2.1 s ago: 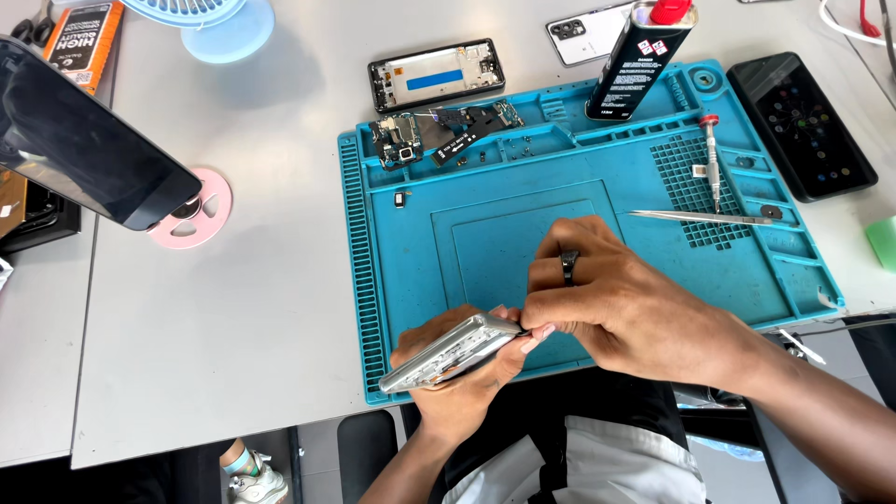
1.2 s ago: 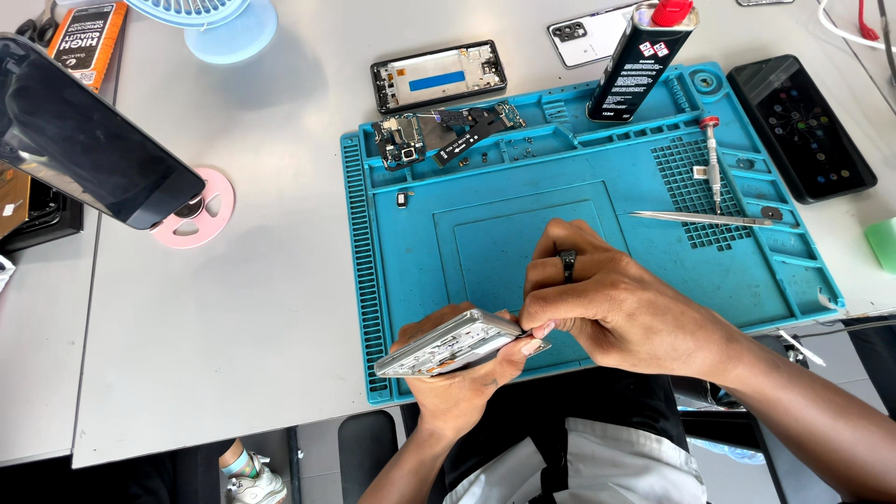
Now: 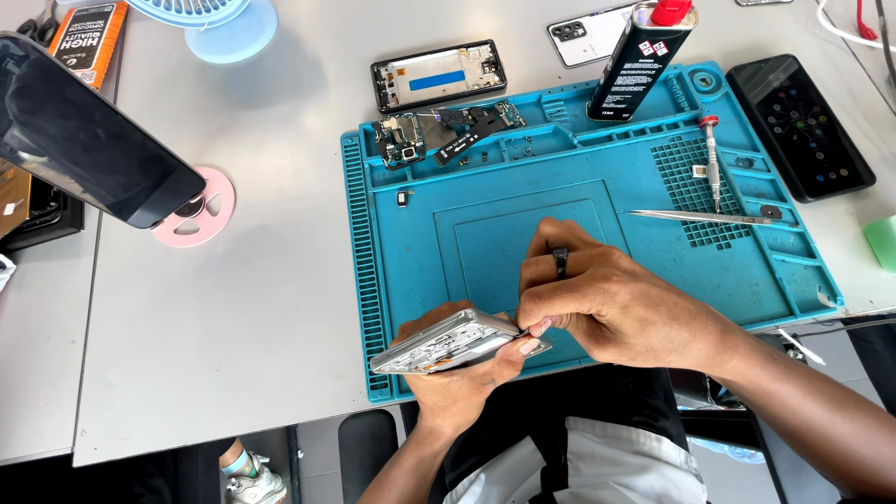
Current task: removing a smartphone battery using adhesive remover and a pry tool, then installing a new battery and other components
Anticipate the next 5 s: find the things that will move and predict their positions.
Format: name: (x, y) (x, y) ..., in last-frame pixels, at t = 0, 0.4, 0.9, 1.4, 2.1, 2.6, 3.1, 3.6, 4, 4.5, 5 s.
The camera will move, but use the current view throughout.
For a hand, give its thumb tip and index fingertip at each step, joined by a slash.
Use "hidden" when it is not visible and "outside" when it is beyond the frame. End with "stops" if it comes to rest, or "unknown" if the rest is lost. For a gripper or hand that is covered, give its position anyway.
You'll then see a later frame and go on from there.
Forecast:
silver phone frame with battery: (449, 343) (449, 344) (450, 344) (449, 344) (449, 344) (448, 345) (449, 344) (447, 342) (449, 343) (465, 314) (468, 308)
flat metal pry tool: (522, 333) (521, 333) (520, 333) (520, 334) (518, 333) (517, 333) (517, 333) (515, 330) (516, 316) (516, 301) (526, 303)
left hand: (535, 334)/(498, 348) (534, 337)/(490, 352) (533, 337)/(483, 356) (532, 339)/(479, 353) (530, 338)/(482, 349) (530, 339)/(481, 347) (528, 340)/(483, 345) (525, 337)/(483, 337) (515, 330)/(483, 317) (513, 315)/(491, 298) (515, 313)/(492, 304)
right hand: (520, 307)/(540, 339) (523, 302)/(539, 339) (535, 290)/(541, 339) (534, 289)/(540, 338) (541, 289)/(539, 338) (547, 289)/(538, 338) (546, 289)/(539, 338) (525, 289)/(535, 335) (536, 312)/(539, 325) (550, 300)/(537, 304) (538, 315)/(539, 308)

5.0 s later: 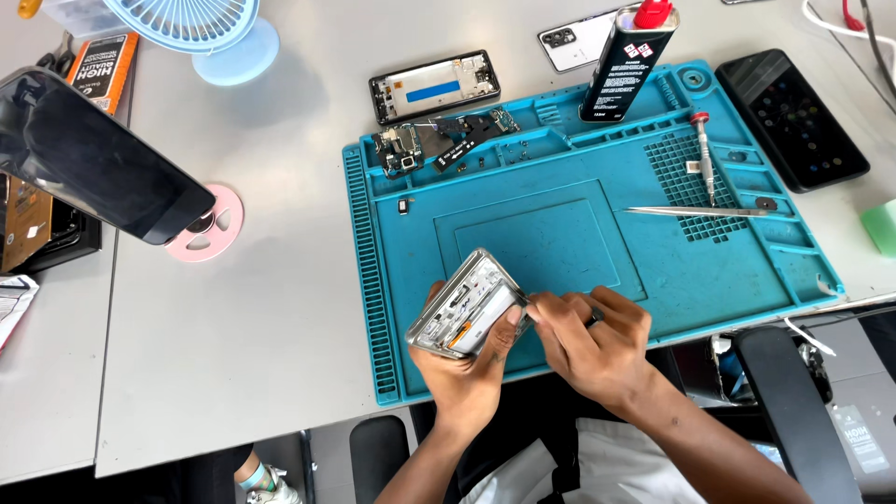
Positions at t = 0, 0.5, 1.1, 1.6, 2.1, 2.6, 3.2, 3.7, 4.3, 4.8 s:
silver phone frame with battery: (469, 308) (450, 305) (405, 370) (406, 378) (457, 381) (467, 363) (459, 366) (463, 356) (457, 348) (455, 347)
flat metal pry tool: (525, 301) (553, 337) (510, 336) (507, 340) (509, 320) (531, 331) (532, 344) (533, 338) (530, 331) (527, 329)
left hand: (515, 311)/(492, 303) (482, 307)/(449, 267) (454, 351)/(403, 321) (459, 352)/(404, 345) (500, 352)/(467, 350) (523, 353)/(496, 344) (507, 361)/(489, 349) (509, 350)/(478, 355) (500, 340)/(482, 347) (496, 336)/(481, 342)
right hand: (537, 312)/(538, 306) (562, 347)/(561, 334) (522, 353)/(524, 332) (521, 348)/(520, 334) (536, 298)/(524, 321) (538, 318)/(549, 334) (542, 320)/(546, 349) (531, 327)/(540, 345) (533, 313)/(540, 336) (529, 317)/(543, 333)

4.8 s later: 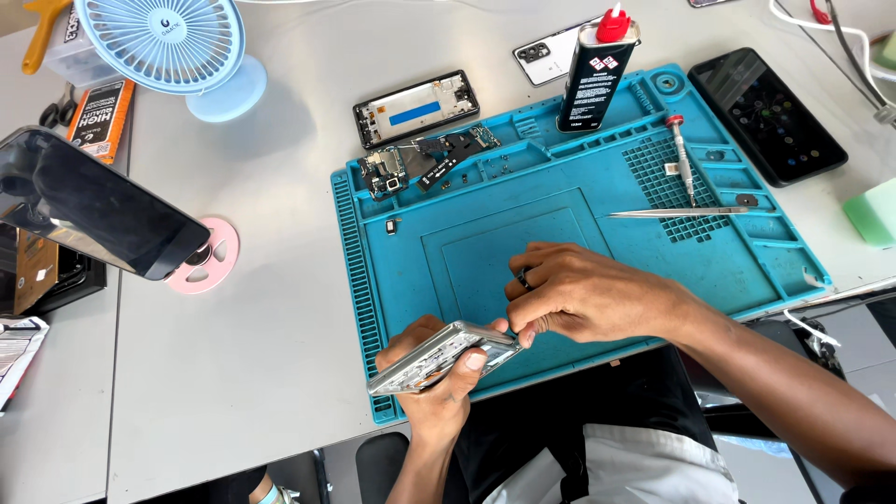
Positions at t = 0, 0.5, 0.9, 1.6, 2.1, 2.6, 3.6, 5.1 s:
silver phone frame with battery: (442, 360) (438, 360) (418, 362) (419, 347) (407, 338) (411, 337) (408, 344) (519, 286)
flat metal pry tool: (514, 337) (513, 339) hidden hidden hidden hidden hidden (526, 224)
left hand: (480, 347)/(468, 353) (471, 348)/(462, 351) (440, 341)/(412, 323) (413, 342)/(388, 321) (385, 338)/(379, 315) (434, 324)/(423, 322) (453, 322)/(427, 324) (535, 335)/(440, 257)
right hand: (515, 326)/(529, 341) (515, 322)/(527, 345) (490, 324)/(498, 324) (524, 316)/(543, 324) (534, 316)/(538, 335) (527, 311)/(538, 327) (516, 308)/(520, 327) (570, 243)/(547, 253)

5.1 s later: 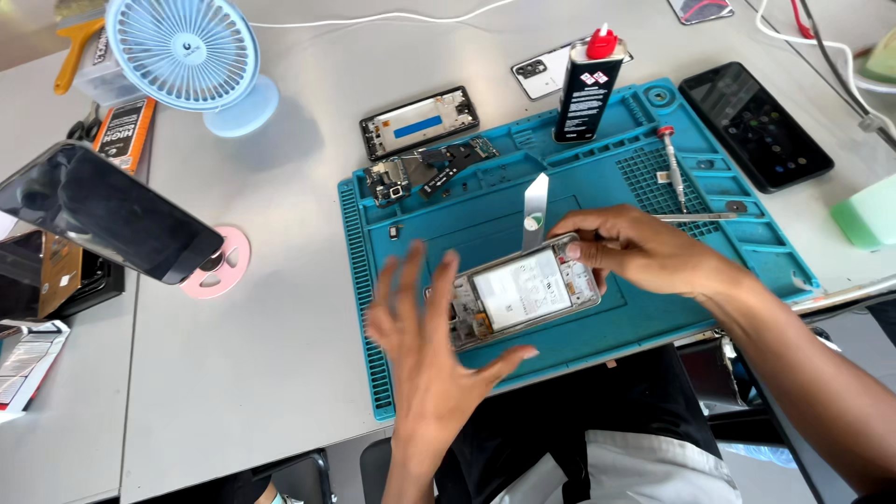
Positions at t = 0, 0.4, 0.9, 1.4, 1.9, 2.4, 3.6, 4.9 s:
silver phone frame with battery: (515, 291) (522, 299) (519, 304) (519, 303) (520, 301) (522, 304) (514, 302) (528, 305)
flat metal pry tool: (535, 213) (535, 213) (535, 213) (535, 213) (535, 213) (535, 213) (535, 213) (548, 268)
black can with red nozzle: (588, 92) (588, 92) (589, 182) (576, 216) (577, 220) (588, 222) (501, 73) (501, 73)
left hand: (530, 337)/(439, 262) (530, 338)/(484, 268) (533, 345)/(484, 266) (531, 346)/(494, 271) (532, 347)/(497, 271) (535, 349)/(497, 270) (530, 345)/(504, 274) (530, 347)/(505, 283)
right hand: (563, 250)/(542, 260) (592, 137)/(626, 74) (610, 181)/(596, 156) (599, 215)/(579, 206) (602, 216)/(581, 206) (604, 229)/(582, 197) (512, 213)/(487, 194) (574, 245)/(571, 263)

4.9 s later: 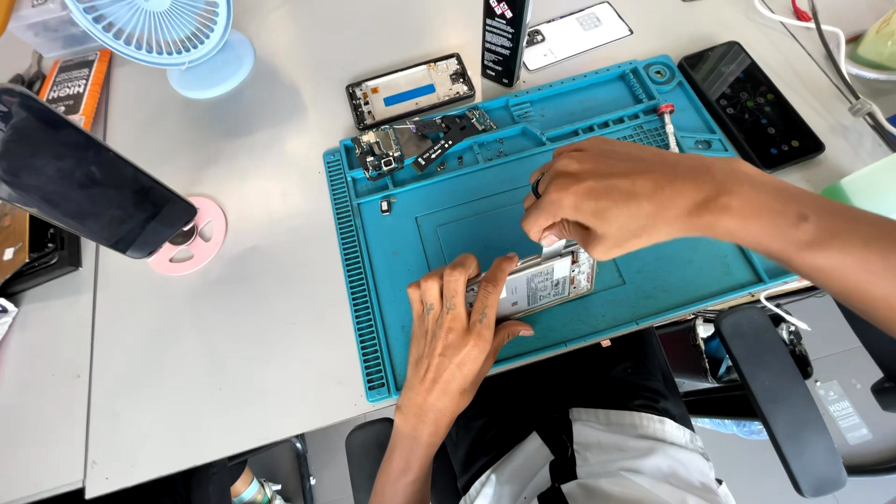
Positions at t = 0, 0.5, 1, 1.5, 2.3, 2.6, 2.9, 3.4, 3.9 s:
flat metal pry tool: (553, 246) (555, 249) (558, 252) (559, 263) (545, 258) (546, 257) (547, 258) (546, 261) hidden
right hand: (578, 223)/(576, 242) (554, 231)/(554, 246) (593, 243)/(582, 242) (599, 226)/(580, 241) (543, 257)/(603, 263) (544, 254)/(610, 259) (548, 254)/(613, 257) (551, 262)/(599, 263) (561, 251)/(546, 262)

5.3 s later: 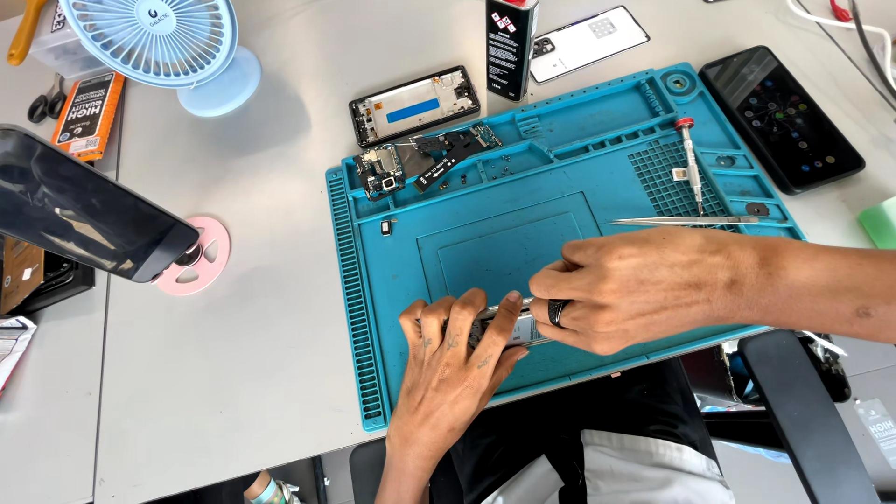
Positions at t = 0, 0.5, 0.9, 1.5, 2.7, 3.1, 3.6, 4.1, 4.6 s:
silver phone frame with battery: (518, 326) (518, 322) (508, 326) (506, 322) (518, 323) (520, 324) (512, 313) (535, 309) (521, 306)
left hand: (520, 348)/(513, 299) (523, 347)/(522, 313) (514, 337)/(522, 309) (516, 333)/(515, 311) (492, 355)/(519, 311) (494, 368)/(524, 316) (495, 363)/(524, 323) (509, 352)/(526, 320) (515, 336)/(505, 279)
right hand: (557, 292)/(592, 298) (562, 288)/(590, 295) (560, 281)/(591, 294) (561, 288)/(595, 300) (564, 293)/(600, 302) (566, 294)/(605, 303) (569, 273)/(592, 292) (615, 128)/(587, 94) (526, 347)/(518, 274)

